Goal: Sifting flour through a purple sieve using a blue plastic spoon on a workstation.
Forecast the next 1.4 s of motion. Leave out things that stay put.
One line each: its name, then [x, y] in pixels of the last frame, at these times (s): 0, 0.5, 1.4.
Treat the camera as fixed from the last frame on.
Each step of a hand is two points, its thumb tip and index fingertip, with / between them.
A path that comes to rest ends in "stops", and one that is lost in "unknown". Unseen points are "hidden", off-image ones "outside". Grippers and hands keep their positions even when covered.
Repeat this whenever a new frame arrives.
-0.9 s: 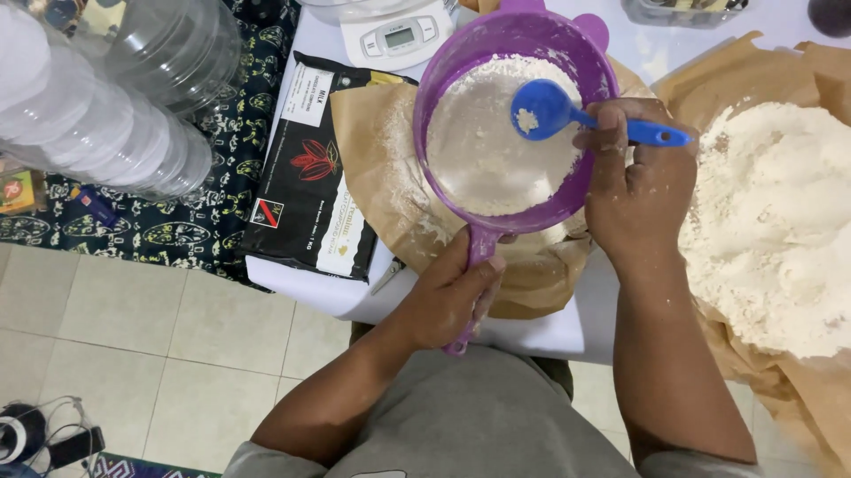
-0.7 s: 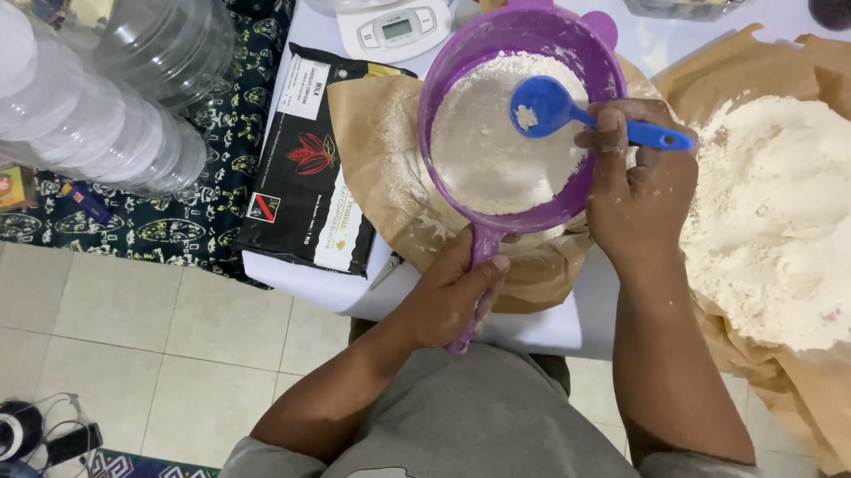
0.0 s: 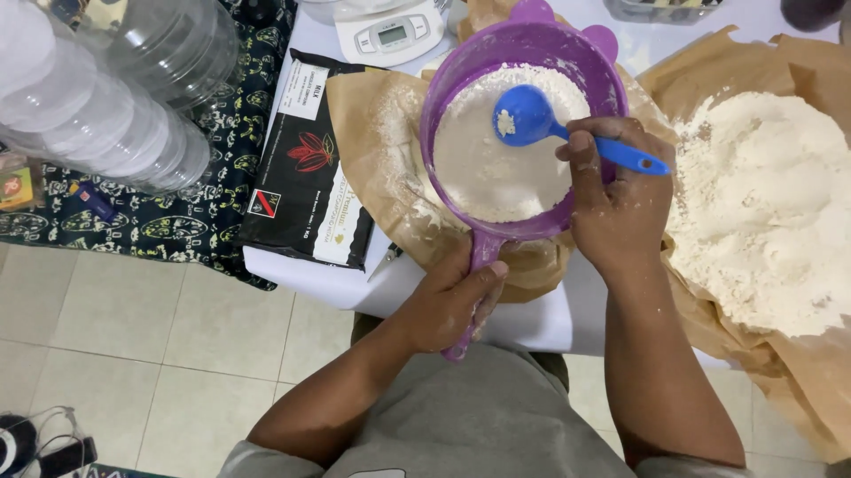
purple sieve: [521, 130] [546, 135] [536, 118]
blue plastic spoon: [564, 133] [564, 112] [546, 140]
left hand: [498, 268]/[497, 287] [513, 270]/[514, 285] [509, 249]/[515, 258]
right hand: [585, 125]/[568, 131] [603, 122]/[563, 118] [580, 140]/[547, 135]

